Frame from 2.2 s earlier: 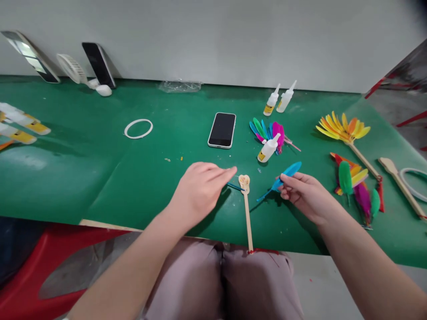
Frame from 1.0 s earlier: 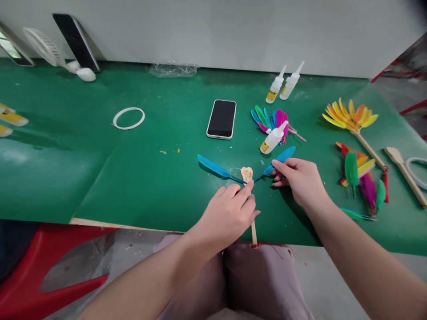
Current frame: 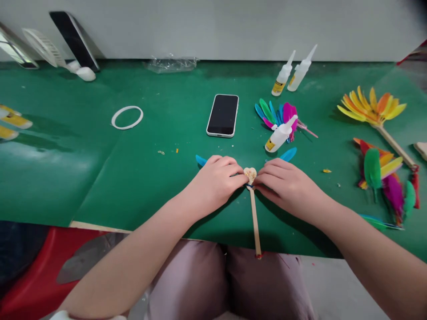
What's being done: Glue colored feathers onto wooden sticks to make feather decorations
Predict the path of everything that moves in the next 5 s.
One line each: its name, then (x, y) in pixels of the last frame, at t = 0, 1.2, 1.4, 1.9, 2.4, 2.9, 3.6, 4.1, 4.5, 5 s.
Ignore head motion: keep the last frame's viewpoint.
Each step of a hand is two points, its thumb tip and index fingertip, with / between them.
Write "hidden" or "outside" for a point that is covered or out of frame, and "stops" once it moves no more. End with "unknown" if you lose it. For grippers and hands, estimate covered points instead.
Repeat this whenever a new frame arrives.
blue feather: (202, 162) (206, 162) (206, 161) (207, 162) (230, 175) (204, 157) (206, 163) (207, 162) (206, 160) (229, 174)
blue feather: (287, 156) (292, 156) (292, 156) (293, 154) (288, 164) (299, 154) (299, 159) (302, 160) (284, 175) (284, 175)
left hand: (246, 182)/(248, 180) (248, 184)/(245, 186) (248, 183)/(245, 186) (247, 183)/(245, 186) (223, 160)/(237, 155) (240, 178)/(244, 178) (249, 186)/(251, 186) (248, 184)/(251, 187) (247, 183)/(254, 181) (220, 155)/(230, 148)
right hand: (257, 186)/(254, 185) (257, 183)/(257, 187) (258, 182)/(259, 187) (262, 181)/(260, 183) (307, 157)/(305, 157) (267, 183)/(263, 182) (258, 185)/(259, 187) (257, 186)/(258, 188) (276, 173)/(270, 173) (282, 169)/(284, 169)

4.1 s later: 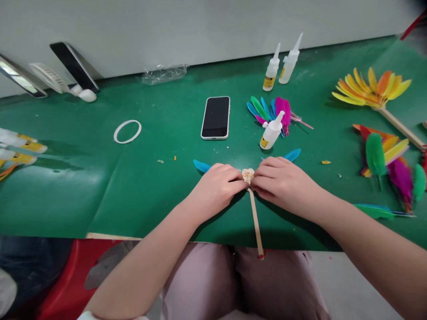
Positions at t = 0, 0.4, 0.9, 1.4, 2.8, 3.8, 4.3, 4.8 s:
wooden stick with heart-shaped head: (254, 212) (254, 212) (254, 212) (254, 212) (254, 212) (254, 212) (253, 214) outside
blue feather: (202, 167) (200, 165) (222, 177) (233, 179) (202, 168) (213, 179) (201, 192) hidden
blue feather: (292, 156) (271, 174) (271, 174) (295, 153) (293, 156) (290, 168) (285, 176) hidden
left hand: (244, 184)/(248, 186) (242, 184)/(249, 180) (212, 159)/(221, 151) (225, 172)/(237, 168) (242, 185)/(248, 186) (218, 202)/(232, 194) (220, 314)/(237, 304) (248, 305)/(262, 304)
right hand: (253, 185)/(254, 187) (268, 171)/(262, 171) (274, 167)/(275, 167) (256, 184)/(261, 187) (254, 187)/(254, 187) (266, 211)/(285, 218) (263, 263)/(267, 264) unknown

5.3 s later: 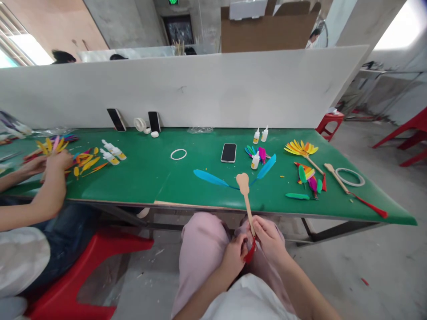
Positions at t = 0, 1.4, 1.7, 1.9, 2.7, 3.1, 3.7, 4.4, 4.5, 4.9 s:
wooden stick with heart-shaped head: (248, 207) (249, 193) stops
blue feather: (212, 179) (230, 176) stops
blue feather: (266, 168) (261, 176) stops
white glue bottle with yellow label: (256, 161) (256, 161) (256, 161) (255, 160) (265, 157) (269, 159) (278, 153) (287, 153) (291, 153) (291, 152)
blue feather: hidden hidden hidden hidden hidden hidden (265, 143) (286, 143) (291, 143) (290, 142)
green feather: hidden hidden hidden hidden hidden (265, 137) (275, 127) (272, 124) (268, 124) (262, 137)
left hand: (245, 247)/(257, 244) (246, 250)/(254, 246) (248, 240)/(257, 239) (235, 188)/(242, 189) (259, 153)/(256, 151) (255, 153)/(253, 148) (260, 152)/(262, 148) (263, 144)/(262, 142) (260, 141)/(258, 138) (254, 149)/(249, 141)
right hand: (252, 221)/(248, 230) (250, 200)/(253, 208) (254, 176)/(261, 184) (250, 160)/(259, 157) (265, 155)/(264, 157) (270, 157)/(271, 160) (274, 147)/(273, 151) (280, 145)/(283, 149) (283, 143)/(287, 148) (283, 143)/(288, 148)

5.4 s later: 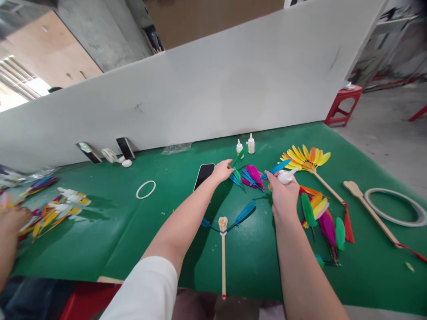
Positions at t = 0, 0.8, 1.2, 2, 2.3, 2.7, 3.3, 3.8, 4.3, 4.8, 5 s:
white glue bottle with yellow label: (285, 178) (282, 176) (285, 177) (288, 177) (288, 176) (288, 176) (280, 178) (284, 178) (297, 180) (266, 186) (240, 202)
blue feather: (278, 167) (275, 167) (276, 168) (279, 167) (280, 166) (280, 166) (269, 167) (270, 168) (289, 167) (254, 174) (231, 187)
blue feather: hidden hidden hidden hidden (232, 159) (226, 163) (244, 160) (247, 169) (220, 159) (214, 177) (212, 186)
green feather: (237, 174) (230, 171) (241, 175) (237, 165) (245, 182) (245, 182) hidden hidden (231, 158) (229, 161) (229, 161)
right hand: (267, 171)/(277, 176) (265, 171)/(275, 176) (266, 171)/(276, 176) (268, 171)/(278, 175) (269, 170)/(279, 176) (269, 171)/(279, 175) (261, 175)/(271, 176) (265, 175)/(274, 176) (281, 170)/(291, 175) (247, 181)/(260, 181) (224, 196)/(236, 196)

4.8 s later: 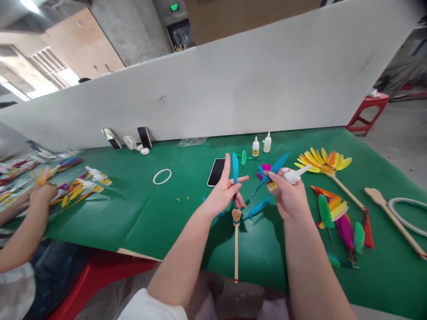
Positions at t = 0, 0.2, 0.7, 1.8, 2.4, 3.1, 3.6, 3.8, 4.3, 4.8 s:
white glue bottle with yellow label: (290, 178) (267, 189) (260, 191) (254, 191) (255, 191) (261, 192) (251, 195) (248, 196) (234, 207) (234, 207)
blue feather: (276, 167) (253, 176) (248, 181) (238, 181) (239, 181) (250, 178) (239, 184) (233, 187) (201, 174) (204, 174)
blue feather: (235, 168) (233, 176) (231, 179) (235, 184) (233, 184) (217, 179) (192, 200) (188, 202) hidden hidden
left hand: (244, 183)/(227, 158) (231, 192)/(230, 176) (234, 196)/(233, 196) (241, 205)/(237, 199) (239, 204)/(235, 197) (218, 196)/(220, 190) (218, 206)/(224, 208) (228, 214)/(232, 215) (213, 194)/(213, 197) (215, 195)/(215, 197)
right hand: (270, 174)/(281, 175) (246, 185)/(258, 186) (239, 190)/(252, 190) (235, 192)/(245, 192) (235, 192)/(246, 191) (243, 189)/(255, 189) (234, 194)/(245, 194) (230, 196)/(241, 196) (219, 207)/(224, 206) (219, 208)/(224, 207)

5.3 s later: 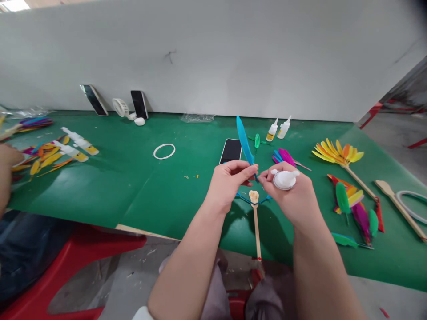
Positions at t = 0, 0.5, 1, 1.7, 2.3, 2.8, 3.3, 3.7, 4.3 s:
white glue bottle with yellow label: (284, 180) (282, 180) (287, 176) (299, 175) (298, 177) (286, 177) (292, 178) (300, 179) (359, 169)
blue feather: (245, 143) (249, 141) (244, 141) (227, 144) (225, 147) (227, 146) (229, 146) (245, 146) (236, 148)
left hand: (260, 167)/(256, 169) (261, 167)/(257, 170) (261, 165)/(259, 167) (251, 159)/(251, 157) (248, 156)/(245, 161) (254, 160)/(252, 163) (257, 163)/(256, 164) (262, 167)/(260, 170) (257, 163)/(255, 167)
right hand: (261, 181)/(268, 180) (261, 180)/(266, 179) (263, 177)/(271, 176) (272, 173)/(281, 174) (269, 175)/(280, 176) (262, 178)/(270, 177) (264, 178)/(274, 177) (267, 176)/(278, 178) (326, 159)/(340, 166)

